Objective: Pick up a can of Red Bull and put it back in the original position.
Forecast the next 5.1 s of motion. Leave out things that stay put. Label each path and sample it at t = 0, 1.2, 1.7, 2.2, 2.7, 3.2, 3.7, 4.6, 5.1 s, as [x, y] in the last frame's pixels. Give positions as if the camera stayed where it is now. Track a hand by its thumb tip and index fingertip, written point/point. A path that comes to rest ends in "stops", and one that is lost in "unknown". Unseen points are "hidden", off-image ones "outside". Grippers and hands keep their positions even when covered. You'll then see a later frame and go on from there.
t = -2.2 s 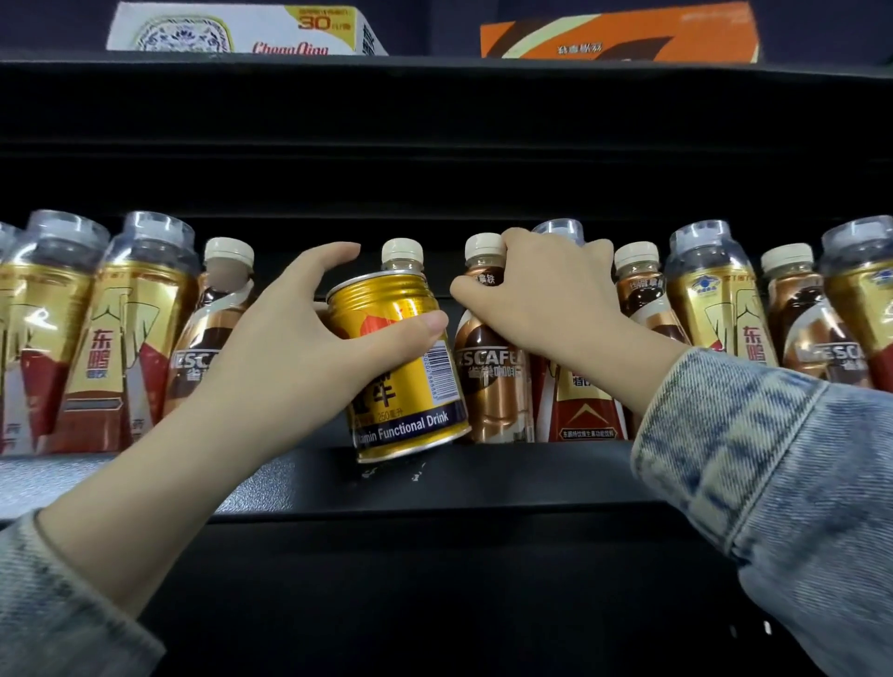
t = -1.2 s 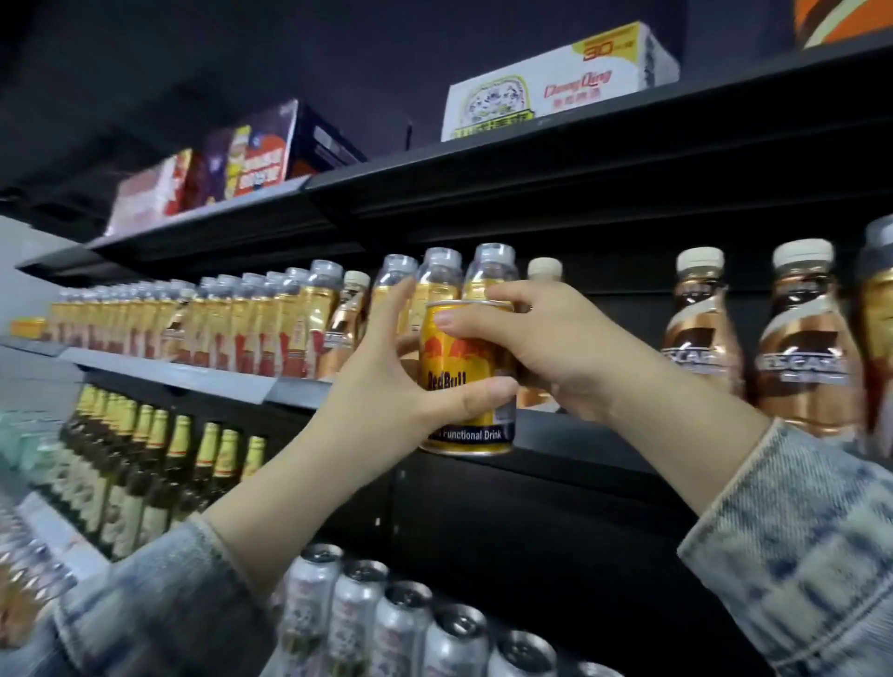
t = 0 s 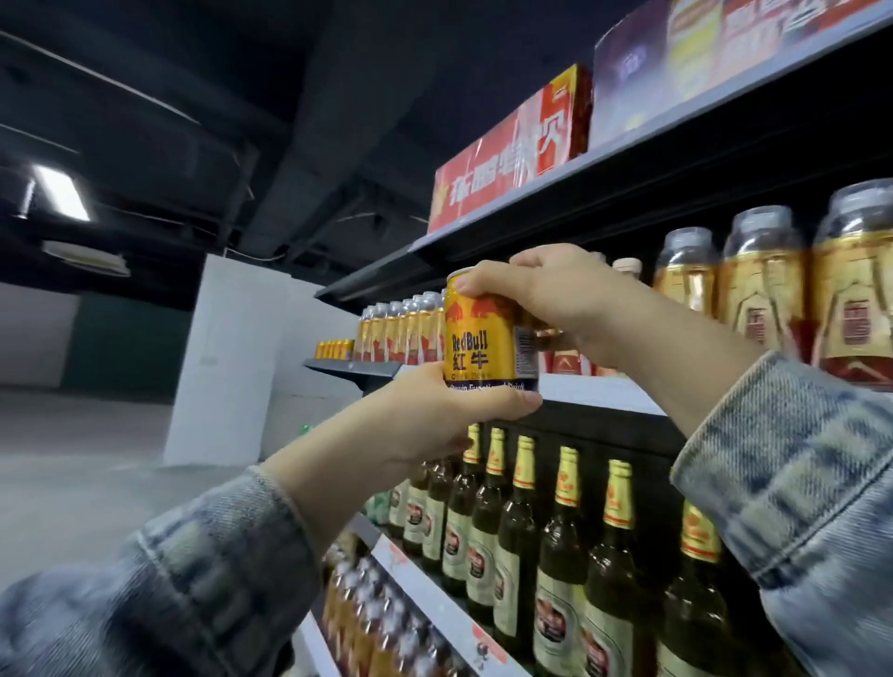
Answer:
gold Red Bull can: [490, 332] [278, 345] [295, 336] [314, 339] [320, 348] stops
left hand: [539, 407]/[523, 393] [276, 378]/[280, 374] [297, 350]/[294, 343] [319, 351]/[317, 355] [322, 352]/[322, 350] [322, 353]/[325, 351] [319, 355]/[324, 353] [314, 347]/[321, 336] [313, 349]/[325, 336]
right hand: [443, 282]/[473, 289] [273, 331]/[287, 334] [292, 324]/[304, 326] [310, 328]/[328, 327] [321, 339]/[336, 341] [325, 343]/[335, 345] [322, 345]/[336, 347] [321, 342]/[341, 341] [326, 341]/[345, 337]

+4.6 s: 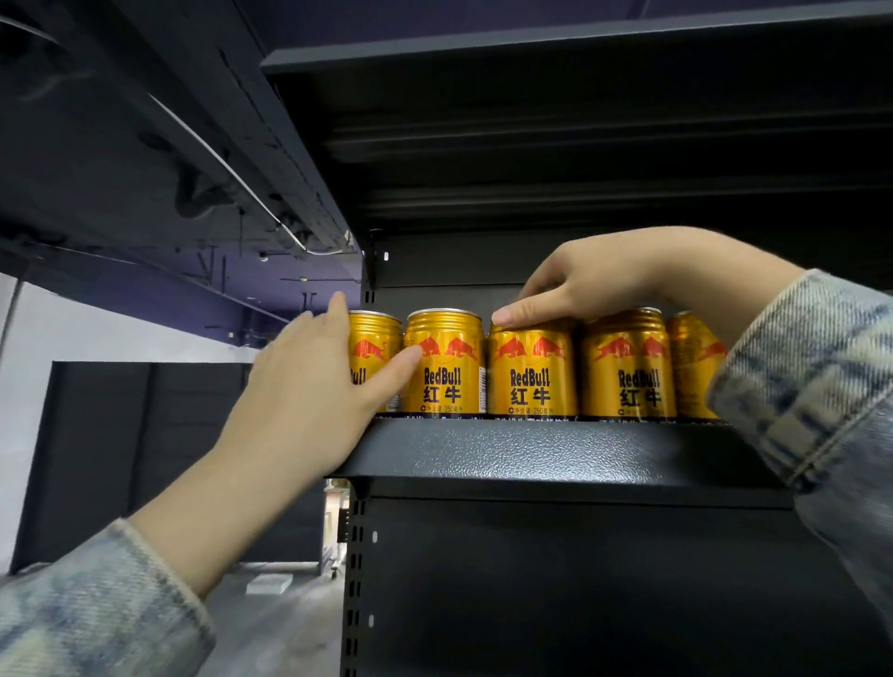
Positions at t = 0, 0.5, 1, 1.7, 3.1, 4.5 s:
left hand: [421, 347]/[340, 284] [462, 355]/[406, 290] [650, 331]/[636, 266] outside outside unknown
right hand: [484, 319]/[511, 321] [488, 315]/[521, 301] [620, 288]/[615, 265] outside outside outside

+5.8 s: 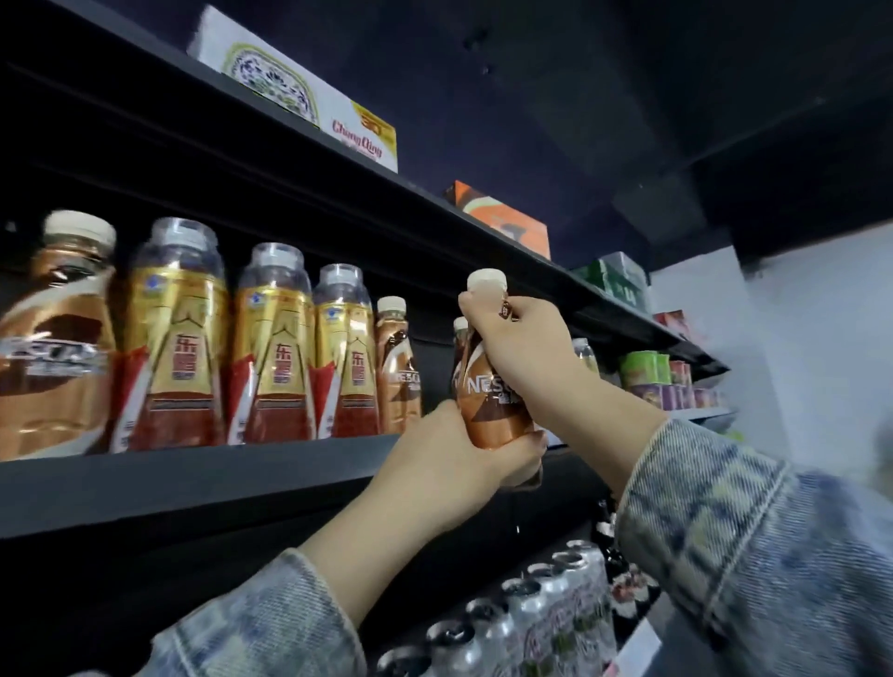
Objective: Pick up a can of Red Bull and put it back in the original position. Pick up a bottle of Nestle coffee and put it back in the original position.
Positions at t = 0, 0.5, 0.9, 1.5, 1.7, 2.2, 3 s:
brown Nescafe coffee bottle: [493, 363] [553, 362] [593, 368] [600, 370] [596, 370] [593, 363] [548, 381]
gold and red Dongpeng drink bottle: hidden [522, 370] [512, 376] [524, 372] [548, 369] [560, 358] [550, 393]
left hand: [555, 436]/[511, 426] [520, 330]/[498, 331] [533, 321]/[495, 311] [549, 328]/[513, 306] [574, 330]/[542, 302] [584, 329]/[550, 312] [572, 338]/[537, 350]
right hand: [464, 285]/[488, 334] [527, 305]/[545, 334] [559, 317]/[560, 341] [567, 321]/[574, 347] [568, 319]/[575, 345] [568, 313]/[557, 334] [502, 342]/[509, 347]

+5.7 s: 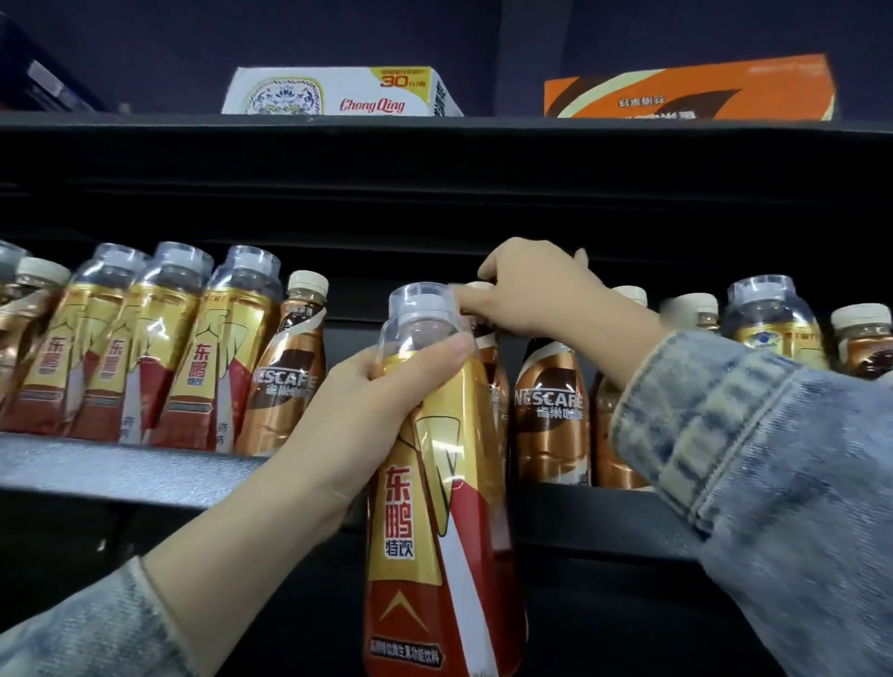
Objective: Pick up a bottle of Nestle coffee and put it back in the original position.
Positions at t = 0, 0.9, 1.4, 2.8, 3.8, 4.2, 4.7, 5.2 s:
gold and red Dongpeng drink bottle: [435, 489] [100, 410] outside outside outside outside outside outside
left hand: [468, 371]/[467, 387] outside/[40, 353] outside outside outside outside outside outside
right hand: [436, 279]/[478, 308] outside/[17, 257] outside outside outside outside outside outside

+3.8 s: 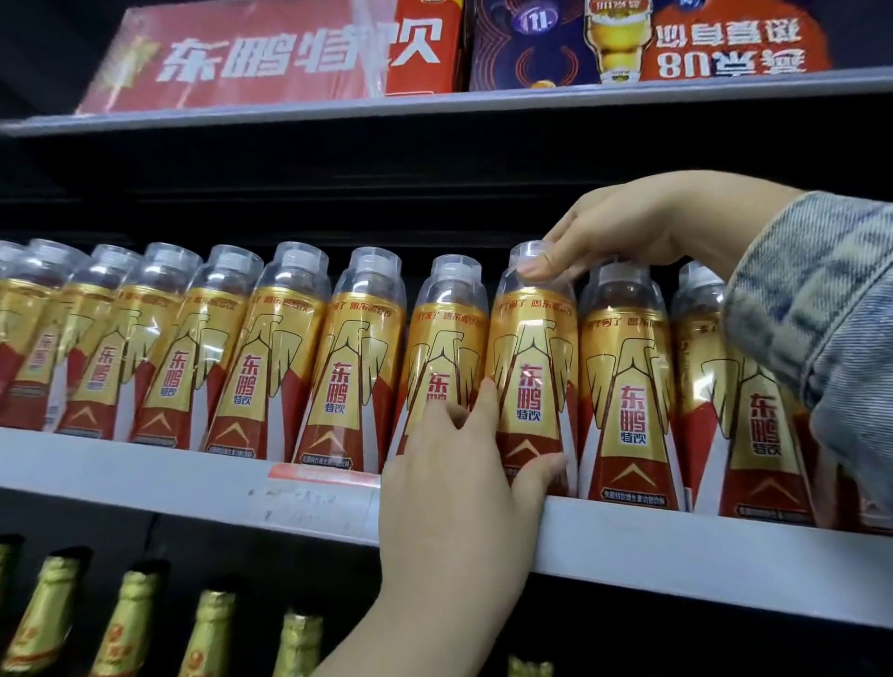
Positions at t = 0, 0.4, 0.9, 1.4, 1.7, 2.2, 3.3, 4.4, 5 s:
gold and red Dongpeng drink bottle: [533, 374] [528, 378] [522, 383] [512, 378] [512, 378] [512, 378] hidden hidden hidden
left hand: [573, 435]/[494, 336] [472, 279]/[442, 237] [488, 252]/[466, 257] [490, 256]/[467, 252] [634, 253]/[613, 203] outside outside unknown
right hand: [519, 283]/[525, 281] [521, 303]/[533, 301] [492, 247]/[520, 291] [508, 230]/[543, 293] [684, 196]/[686, 208] outside outside outside outside

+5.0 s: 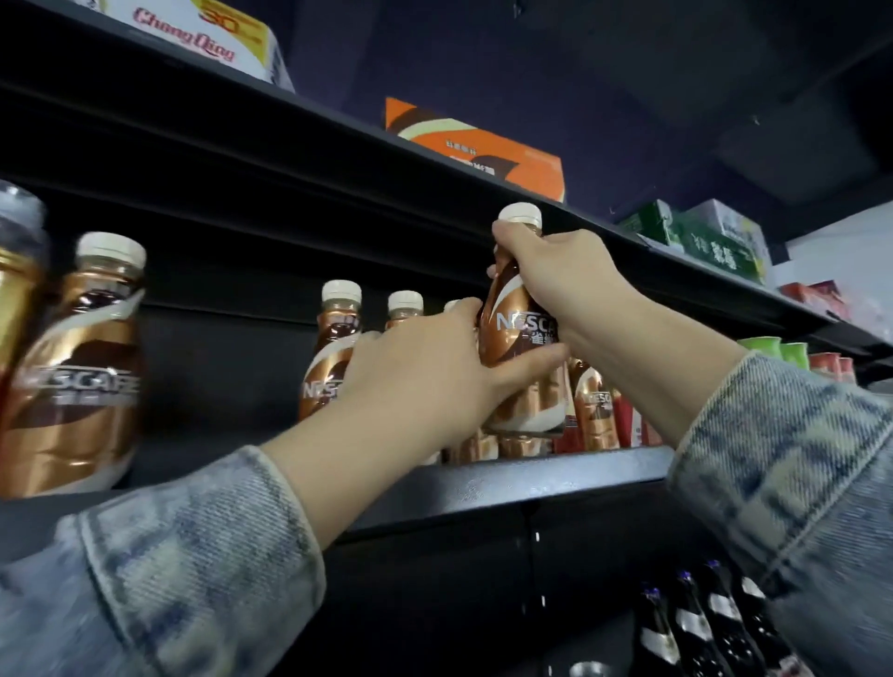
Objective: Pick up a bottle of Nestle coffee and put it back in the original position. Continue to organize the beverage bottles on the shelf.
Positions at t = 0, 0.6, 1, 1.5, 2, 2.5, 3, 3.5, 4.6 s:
brown Nescafe coffee bottle: [523, 324] [636, 348] [646, 360] [641, 360] [587, 362] [554, 393] stops
gold and red Dongpeng drink bottle: hidden [540, 385] [534, 385] [573, 372] [530, 301] [530, 346] [537, 360] stops
brown Nescafe coffee bottle: hidden [616, 400] [616, 400] [616, 400] [616, 400] [616, 400] [616, 400] [607, 393] [594, 390]
left hand: [576, 342]/[506, 319] [573, 297]/[520, 274] [583, 337]/[520, 293] [615, 338]/[583, 240] [602, 235]/[541, 159] [591, 278]/[539, 199] [598, 294]/[552, 229] [596, 296]/[549, 241] [593, 298]/[547, 240]
right hand: [488, 227]/[495, 265] [598, 272]/[589, 304] [610, 290]/[589, 318] [606, 290]/[592, 314] [552, 290]/[548, 324] [522, 326]/[521, 333] [553, 298]/[557, 288] [553, 326]/[555, 310] [576, 311]/[577, 285]

